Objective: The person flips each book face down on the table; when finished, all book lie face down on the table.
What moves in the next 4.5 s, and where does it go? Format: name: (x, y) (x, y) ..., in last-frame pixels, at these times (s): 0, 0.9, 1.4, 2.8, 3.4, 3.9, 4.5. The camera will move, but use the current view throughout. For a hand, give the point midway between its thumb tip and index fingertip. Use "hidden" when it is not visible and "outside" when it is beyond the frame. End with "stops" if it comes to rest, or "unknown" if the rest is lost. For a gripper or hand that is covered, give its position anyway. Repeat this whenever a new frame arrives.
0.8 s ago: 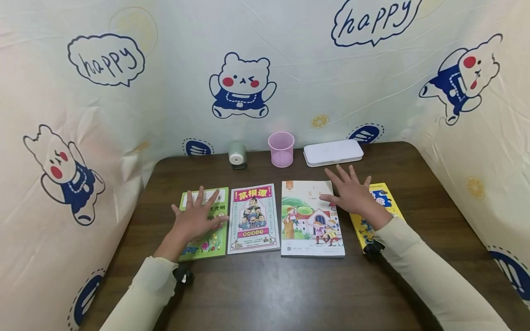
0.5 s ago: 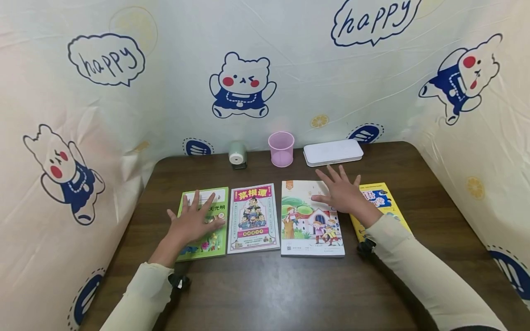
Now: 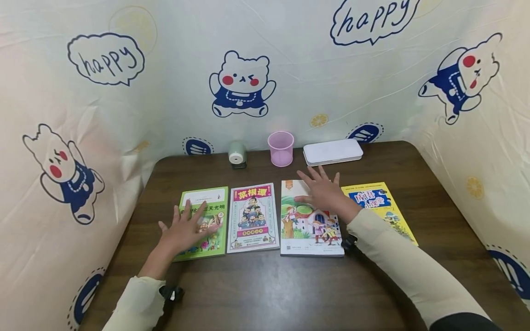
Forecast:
left hand: (202, 214) (192, 230) (186, 235) (183, 240) (181, 237) (176, 235) (170, 230)
right hand: (289, 185) (256, 190) unknown

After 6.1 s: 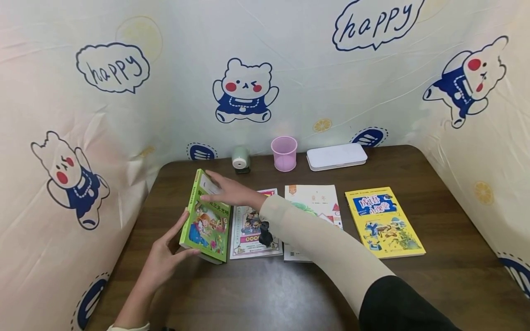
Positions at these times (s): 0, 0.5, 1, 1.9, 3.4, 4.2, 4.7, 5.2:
green book: (207, 217) (210, 216) (203, 216) (199, 212) (199, 226) stops
left hand: (186, 231) (189, 231) (187, 230) (189, 241) (209, 249) (206, 251) stops
right hand: (196, 183) (195, 176) (193, 176) (198, 183) (213, 200) unknown

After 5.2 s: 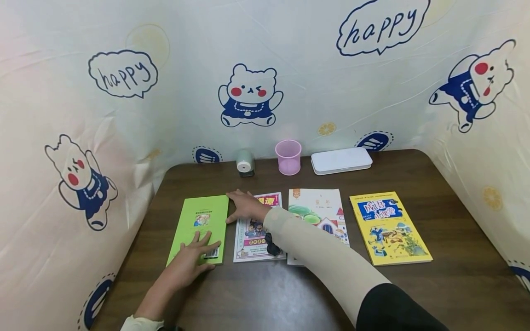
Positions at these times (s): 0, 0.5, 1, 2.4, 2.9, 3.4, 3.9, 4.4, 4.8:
right hand: (218, 207) (225, 206) (237, 205) (262, 201) (269, 200) stops

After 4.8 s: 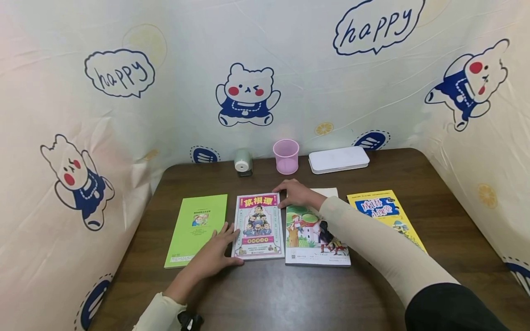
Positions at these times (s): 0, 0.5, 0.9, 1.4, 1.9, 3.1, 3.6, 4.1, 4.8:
white book with pink title banner: (258, 225) (257, 224) (257, 221) (257, 221) (256, 219) (252, 217) (241, 218) (236, 218) (248, 217)
left hand: (235, 245) (233, 240) (233, 235) (233, 235) (232, 234) (233, 233) (228, 231) (233, 235) (245, 231)
right hand: (267, 200) (268, 200) (267, 200) (266, 199) (258, 196) (233, 179) (228, 177) (233, 179) (243, 182)

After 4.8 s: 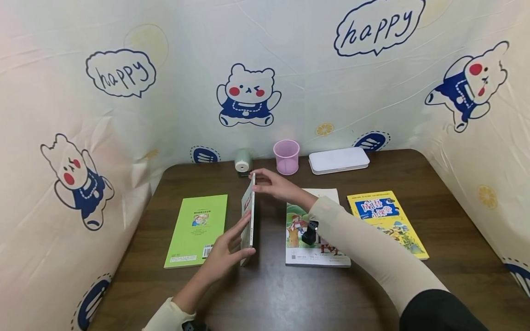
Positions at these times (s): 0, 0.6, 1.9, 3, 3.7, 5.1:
left hand: (245, 232) (253, 232) (268, 243) unknown
right hand: (244, 182) (251, 185) (266, 200) (269, 199) (283, 197) (322, 194)

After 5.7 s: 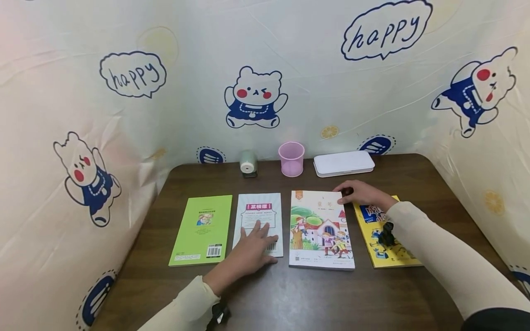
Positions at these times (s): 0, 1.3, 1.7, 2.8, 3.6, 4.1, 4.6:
white textbook with house illustration: (320, 228) (321, 229) (322, 227) (316, 223) (318, 222) (314, 219) (303, 215)
left hand: (271, 250) (293, 247) (294, 243) (293, 236) unknown
right hand: (329, 196) (329, 196) (328, 195) (312, 192) (295, 180) (287, 174) (284, 168)

